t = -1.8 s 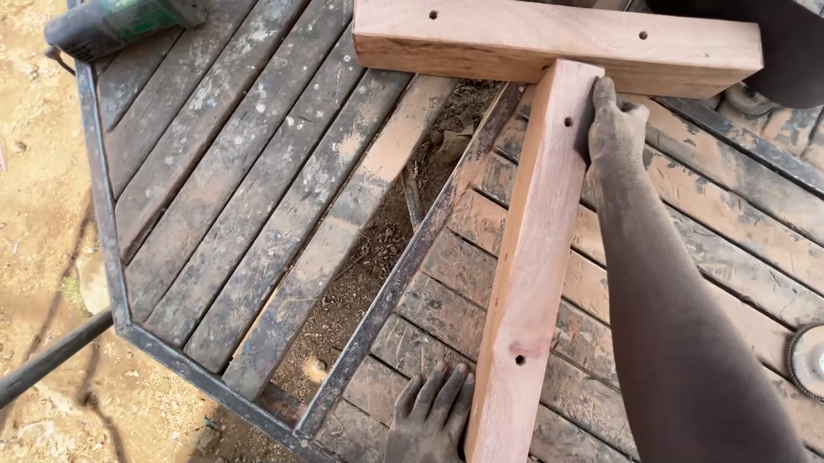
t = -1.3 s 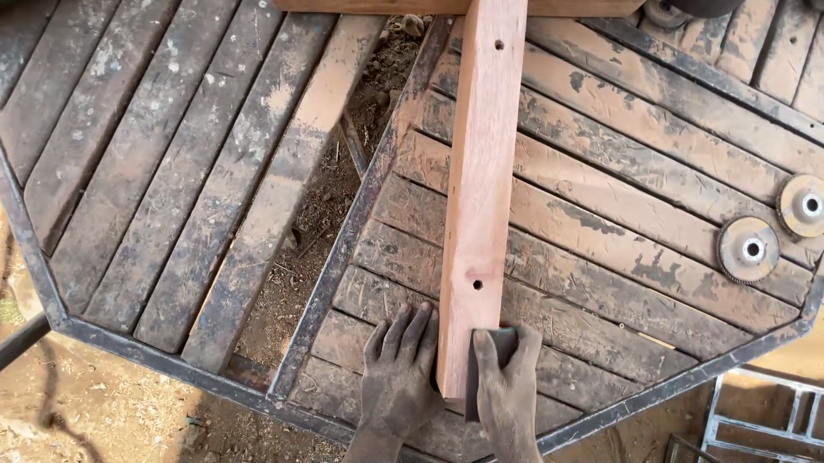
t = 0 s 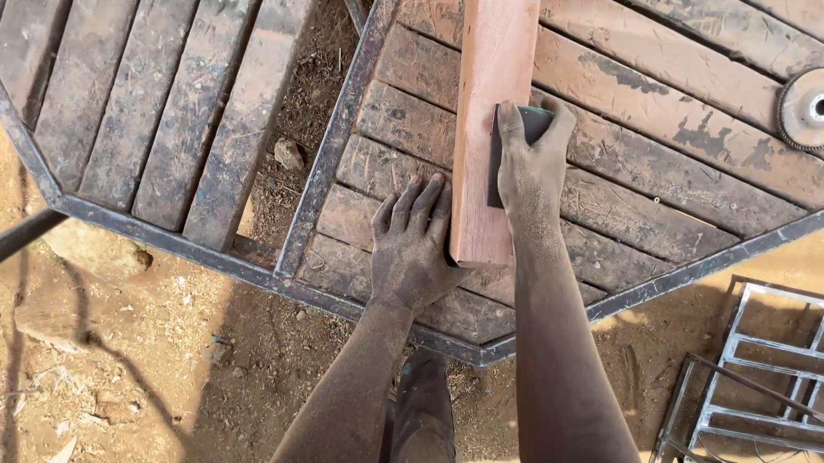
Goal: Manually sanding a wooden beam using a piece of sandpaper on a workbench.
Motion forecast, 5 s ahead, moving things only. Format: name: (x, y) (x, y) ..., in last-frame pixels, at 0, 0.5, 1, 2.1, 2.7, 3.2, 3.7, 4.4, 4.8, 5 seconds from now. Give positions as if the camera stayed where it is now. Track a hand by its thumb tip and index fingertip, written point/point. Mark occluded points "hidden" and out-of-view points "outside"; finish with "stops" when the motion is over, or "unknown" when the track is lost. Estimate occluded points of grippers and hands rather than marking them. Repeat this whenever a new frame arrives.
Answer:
folded dark sandpaper piece: (518, 141) (516, 173) (481, 245) (491, 118) (495, 114) (493, 112) (494, 113) (491, 116) (483, 128) (489, 103)
left hand: (486, 251)/(452, 183) (479, 248)/(451, 186) (452, 231)/(449, 185) (489, 257)/(446, 191) (488, 272)/(445, 193) (478, 267)/(445, 200) (455, 245)/(448, 209) (440, 224)/(441, 187) (437, 99)/(407, 63) (436, 83)/(402, 40)
right hand: (503, 94)/(541, 92) (505, 138)/(542, 135) (459, 222)/(535, 199) (475, 96)/(532, 76) (475, 91)/(533, 79) (474, 94)/(530, 76) (475, 98)/(529, 78) (470, 98)/(530, 79) (460, 108)/(531, 75) (458, 73)/(539, 34)

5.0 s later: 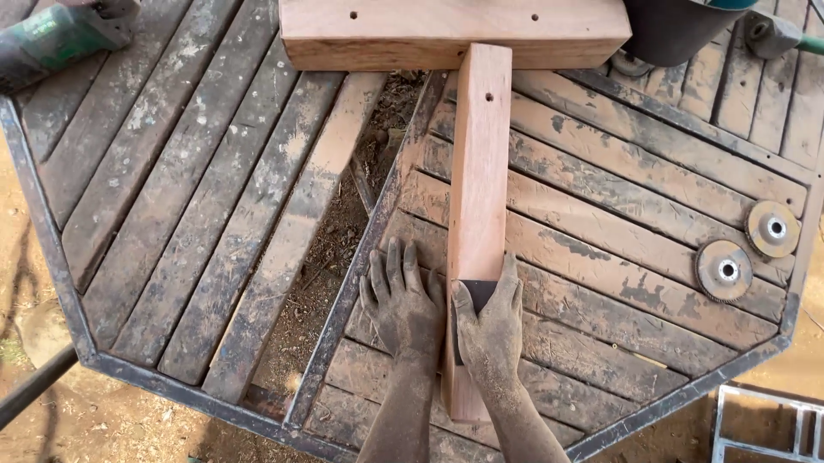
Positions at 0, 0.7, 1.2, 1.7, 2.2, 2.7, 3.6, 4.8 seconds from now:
folded dark sandpaper piece: (478, 301) (495, 205) (500, 216) (496, 122) (496, 70) (499, 79) (514, 116) (488, 276)
left hand: (435, 269)/(411, 243) (432, 263)/(416, 236) (433, 259)/(417, 232) (433, 259)/(416, 231) (430, 261)/(412, 230) (427, 257)/(409, 230) (431, 257)/(410, 228) (447, 296)/(447, 266)
right hand: (454, 280)/(512, 250) (478, 183)/(520, 174) (477, 190)/(513, 211) (478, 91)/(520, 110) (480, 32)/(531, 57) (492, 36)/(521, 68) (507, 66)/(522, 97) (476, 258)/(520, 238)

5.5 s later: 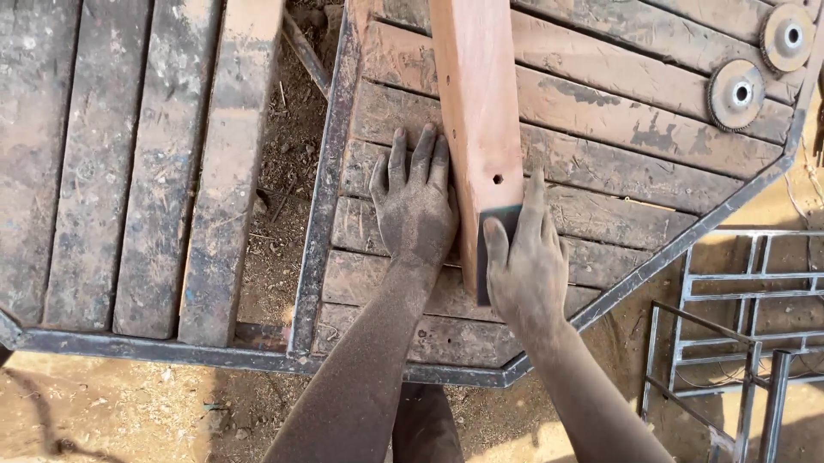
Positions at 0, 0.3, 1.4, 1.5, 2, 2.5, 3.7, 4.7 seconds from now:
wooden beam with drilled holes: (482, 116) (482, 116) (482, 116) (482, 116) (482, 116) (482, 116) (479, 211) (469, 230)
folded dark sandpaper piece: (497, 242) (489, 87) (496, 203) (496, 116) (476, 119) outside outside (519, 150)
left hand: (444, 176)/(444, 138) (440, 175)/(442, 134) (443, 165)/(444, 126) (440, 167)/(444, 131) (427, 84)/(426, 27) (425, 74)/(427, 21) (430, 66)/(427, 45) (504, 85)/(467, 89)
right hand: (487, 220)/(534, 174) (482, 70)/(534, 30) (498, 176)/(539, 131) (504, 79)/(543, 44) (470, 98)/(519, 40) outside outside (529, 121)/(543, 109)

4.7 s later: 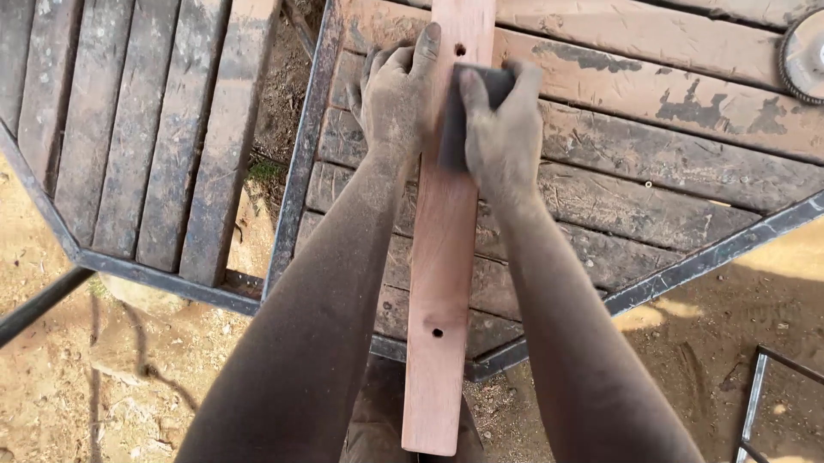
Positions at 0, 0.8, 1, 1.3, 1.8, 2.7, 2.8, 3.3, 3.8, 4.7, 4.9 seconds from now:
wooden beam with drilled holes: (445, 206) (453, 194) (454, 180) (457, 159) (442, 170) (366, 64) stops
folded dark sandpaper piece: (471, 109) (520, 272) (519, 272) (518, 272) (540, 268) (471, 281) (470, 277) (444, 289) (400, 288) (442, 266) (447, 239)
left hand: (430, 30)/(430, 50) (489, 320)/(408, 263) (468, 294)/(407, 234) (458, 226)/(409, 170) (409, 206)/(410, 184) (407, 169)/(408, 144) (415, 169)/(420, 144) (411, 184)/(422, 148) (407, 174)/(408, 144) (413, 190)/(393, 152) (410, 189)/(395, 155)
right hand: (469, 73)/(503, 64) (521, 255)/(545, 235) (519, 255)/(545, 234) (519, 255)/(545, 234) (546, 247)/(571, 222) (466, 281)/(501, 253) (465, 280)/(501, 252) (434, 289)/(485, 267) (397, 277)/(445, 269) (446, 248)/(495, 225) (443, 231)/(492, 211)

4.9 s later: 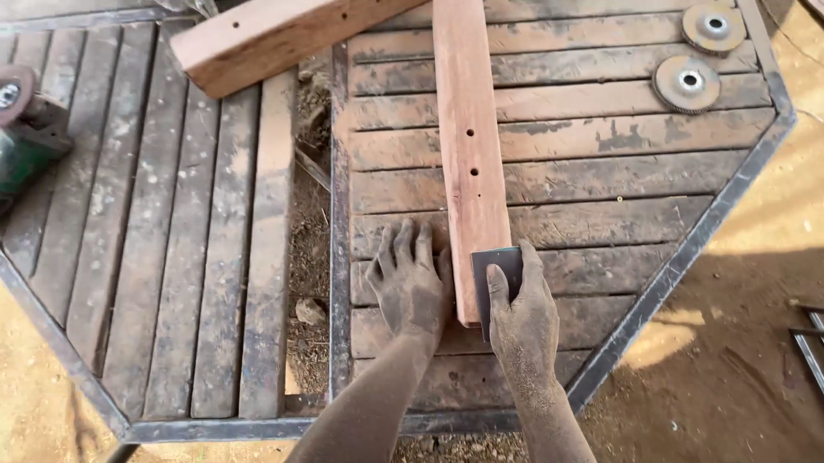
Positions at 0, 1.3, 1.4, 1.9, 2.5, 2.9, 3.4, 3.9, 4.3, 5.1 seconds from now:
folded dark sandpaper piece: (497, 277) (454, 310) (453, 312) (451, 266) (463, 292) (461, 232) (531, 311) (506, 337) (501, 330) (484, 287)
left hand: (446, 253)/(427, 228) (389, 238)/(375, 225) (386, 238)/(374, 222) (386, 245)/(378, 223) (391, 246)/(388, 212) (393, 250)/(389, 214) (394, 239)/(395, 213) (398, 237)/(397, 214) stops
right hand: (493, 268)/(523, 243) (444, 309)/(472, 279) (446, 310)/(477, 286) (443, 257)/(474, 261) (448, 280)/(478, 293) (449, 221)/(466, 217) (526, 288)/(529, 292) (482, 314)/(517, 334) (477, 306)/(510, 328) (464, 267)/(498, 289)

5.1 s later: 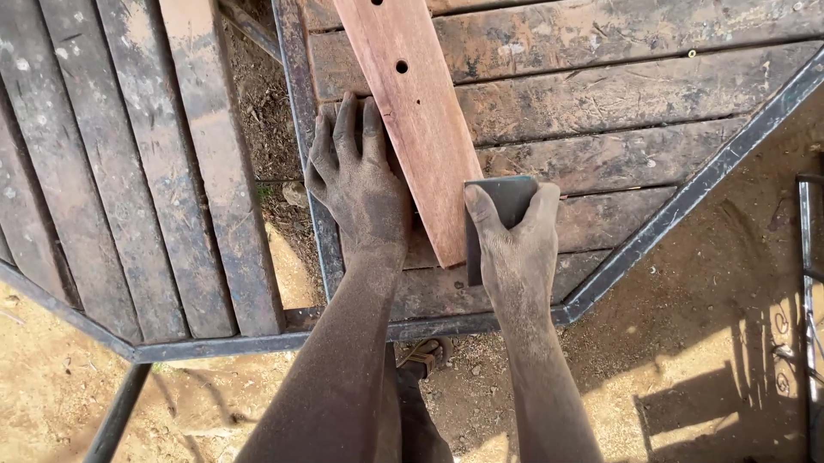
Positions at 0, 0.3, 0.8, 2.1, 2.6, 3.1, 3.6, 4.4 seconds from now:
folded dark sandpaper piece: (498, 212) (493, 186) (458, 86) (413, 12) (438, 202) (452, 231) (488, 159) (542, 307)
left hand: (388, 144)/(370, 104) (379, 140)/(372, 104) (367, 137)/(367, 99) (369, 129)/(361, 91) (365, 138)/(365, 98) (374, 136)/(363, 101) (372, 140)/(362, 105) (399, 147)/(384, 108)
right hand: (474, 190)/(515, 211) (459, 162)/(504, 172) (423, 58)/(466, 75) outside (409, 196)/(478, 140) (414, 231)/(485, 171) (483, 124)/(484, 122) (561, 292)/(571, 279)

